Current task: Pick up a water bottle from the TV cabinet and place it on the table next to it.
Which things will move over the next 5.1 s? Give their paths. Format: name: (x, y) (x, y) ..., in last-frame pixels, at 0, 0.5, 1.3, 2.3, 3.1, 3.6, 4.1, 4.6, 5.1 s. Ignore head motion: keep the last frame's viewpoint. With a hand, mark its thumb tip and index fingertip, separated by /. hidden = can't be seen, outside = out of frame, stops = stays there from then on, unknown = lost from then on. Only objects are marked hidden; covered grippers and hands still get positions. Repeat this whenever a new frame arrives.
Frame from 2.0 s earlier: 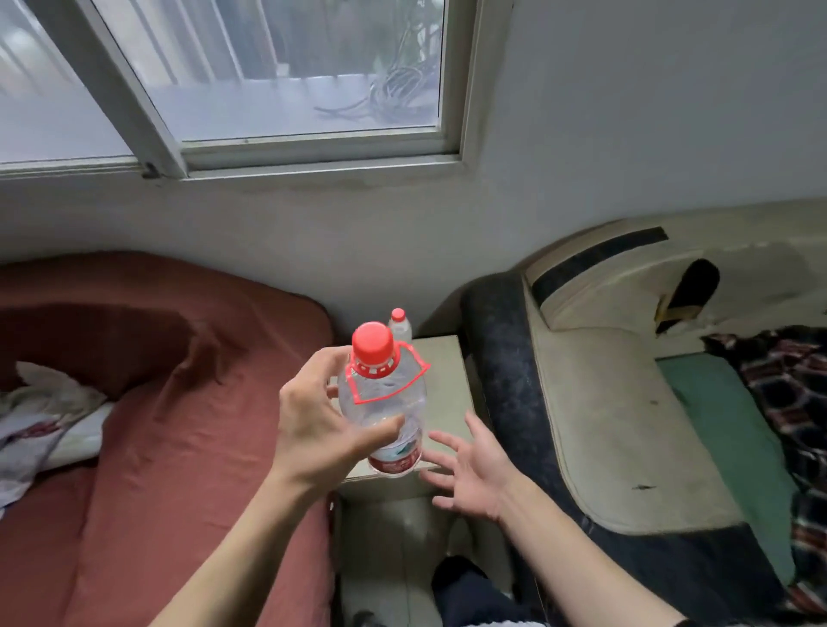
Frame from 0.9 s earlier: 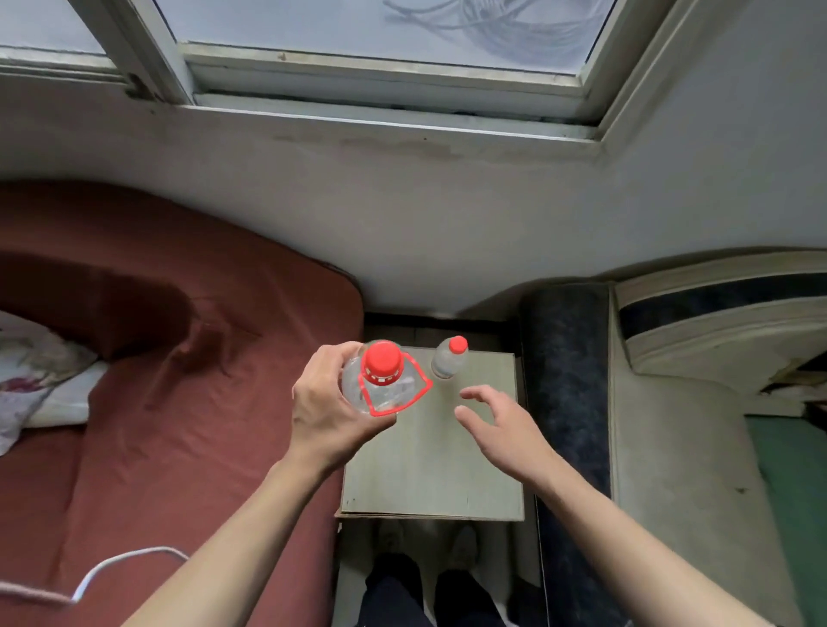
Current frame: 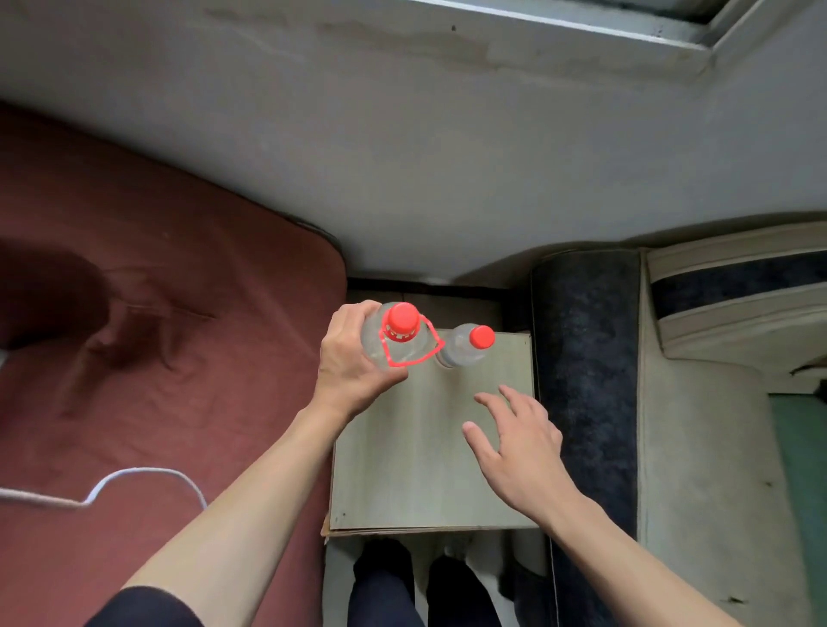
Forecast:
large water bottle with red handle: (394, 337) (382, 349) (386, 365) (386, 365) (386, 365) hidden hidden hidden hidden
left hand: (405, 368)/(385, 315) (398, 389)/(363, 319) (401, 426)/(367, 348) outside unknown
right hand: (469, 419)/(476, 392) (472, 413)/(482, 378) (597, 488)/(605, 382) outside/(501, 518) unknown

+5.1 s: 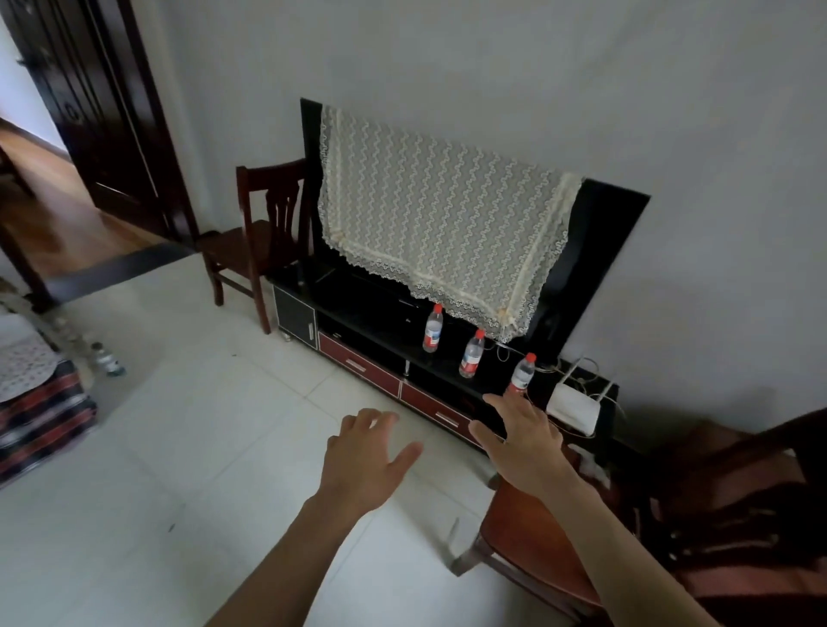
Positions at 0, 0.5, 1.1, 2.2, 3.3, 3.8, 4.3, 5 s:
small red-capped water bottle: (433, 328) (433, 328) (433, 328) (433, 328) (433, 328) (434, 329) (437, 307) (471, 238)
left hand: (418, 440)/(396, 412) (428, 337)/(409, 324) (414, 280)/(403, 272) (440, 253)/(438, 249) (427, 319)/(437, 311) (431, 327)/(437, 318) (435, 303)/(441, 293) (470, 231)/(477, 221)
right hand: (475, 420)/(486, 391) (467, 335)/(473, 330) (444, 270)/(455, 276) (454, 266)/(467, 271) (435, 317)/(449, 324) (435, 327)/(447, 336) (447, 313)/(455, 325) (485, 265)/(481, 273)

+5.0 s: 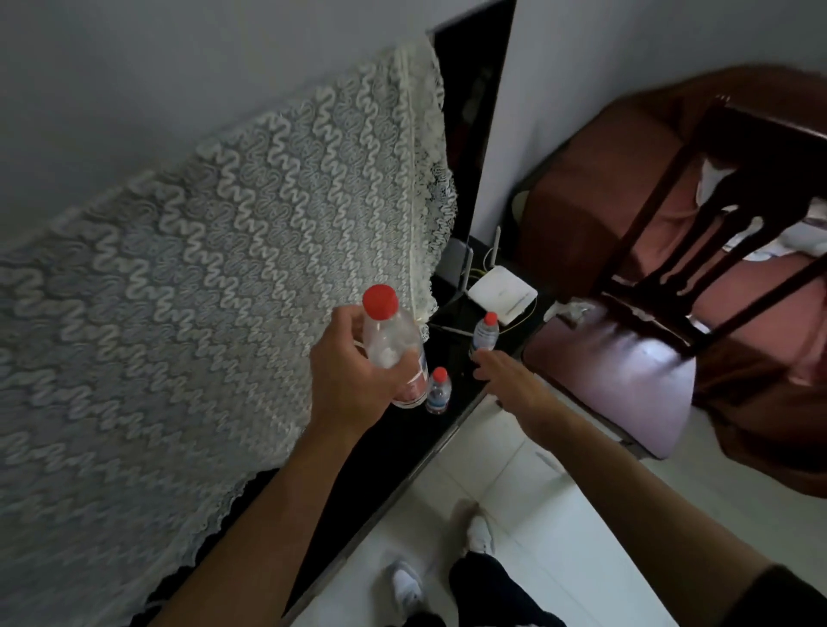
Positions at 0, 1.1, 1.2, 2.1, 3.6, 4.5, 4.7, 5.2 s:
small red-capped water bottle: (394, 348) (558, 286) (578, 306) outside hidden hidden hidden outside
left hand: (416, 352)/(375, 319) (596, 303)/(554, 246) (610, 329)/(572, 266) outside unknown
right hand: (480, 347)/(467, 358) (634, 325)/(576, 342) (651, 354)/(596, 362) outside unknown

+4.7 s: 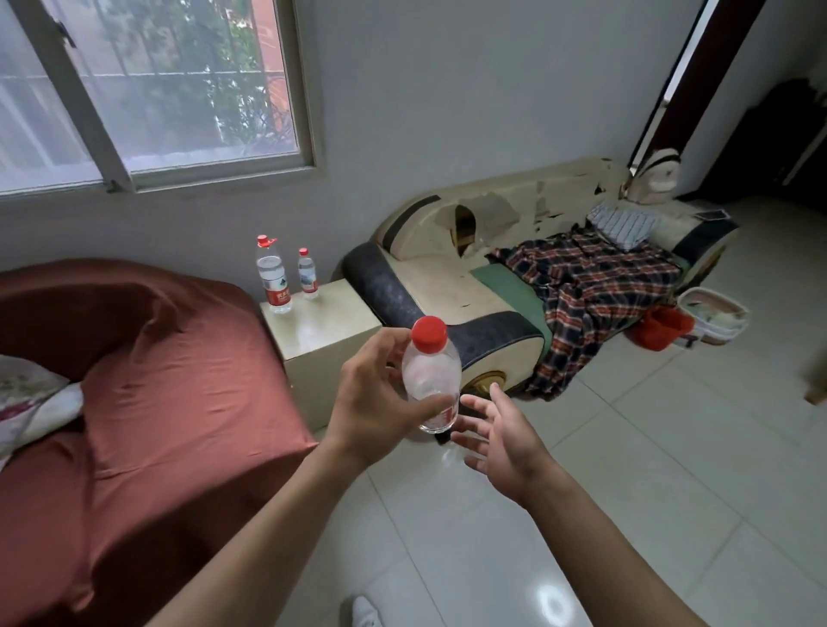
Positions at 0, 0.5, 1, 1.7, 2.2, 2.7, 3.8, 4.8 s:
small red-capped water bottle: (432, 375) (372, 273) (365, 227) (346, 193) (335, 191) (337, 206) (336, 264) (337, 266)
left hand: (457, 398)/(423, 341) (385, 278)/(363, 245) (378, 223)/(358, 207) (354, 188)/(339, 176) (341, 186)/(329, 177) (345, 200)/(333, 194) (344, 260)/(333, 254) (328, 233)/(317, 224)
right hand: (489, 388)/(456, 400) (419, 292)/(396, 311) (400, 249)/(381, 264) (375, 213)/(365, 228) (361, 209)/(354, 225) (361, 209)/(354, 223) (365, 245)/(366, 247) (337, 209)/(340, 207)

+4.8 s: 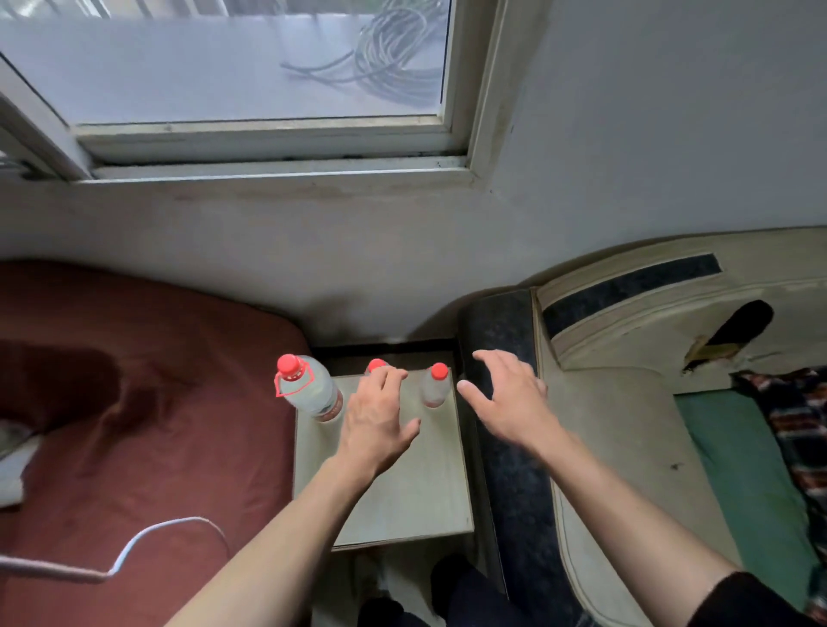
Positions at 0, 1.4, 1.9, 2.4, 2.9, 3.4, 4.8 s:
left hand: (418, 423)/(405, 379) outside outside unknown
right hand: (461, 380)/(476, 349) outside/(278, 569) outside unknown

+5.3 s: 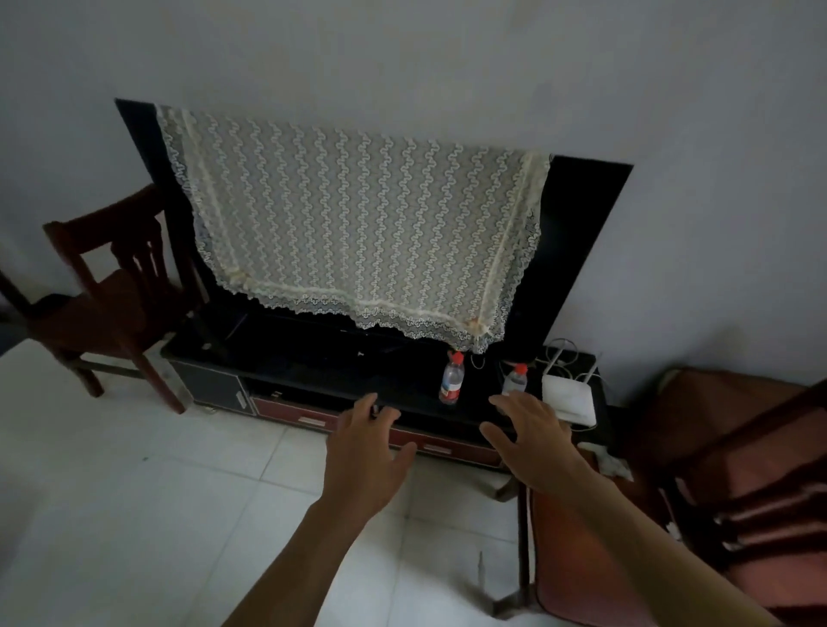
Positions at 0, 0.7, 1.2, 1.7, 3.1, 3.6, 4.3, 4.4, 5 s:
small red-capped water bottle: (451, 379) (451, 379) (451, 379) (451, 379) (453, 380) (473, 349) (555, 283) (562, 285) (576, 300)
left hand: (413, 439)/(397, 409) (435, 363)/(429, 346) (466, 342)/(461, 327) (445, 336)/(447, 326) (451, 381)/(459, 364) (470, 348)/(479, 332) (552, 282)/(565, 258) (559, 283)/(572, 259) (559, 297)/(594, 274)
right hand: (484, 423)/(491, 394) (476, 354)/(487, 341) (491, 334)/(504, 326) (476, 333)/(493, 333) (480, 378)/(495, 382) (507, 361)/(503, 372) (589, 329)/(567, 336) (597, 330)/(572, 338) (598, 381)/(576, 374)

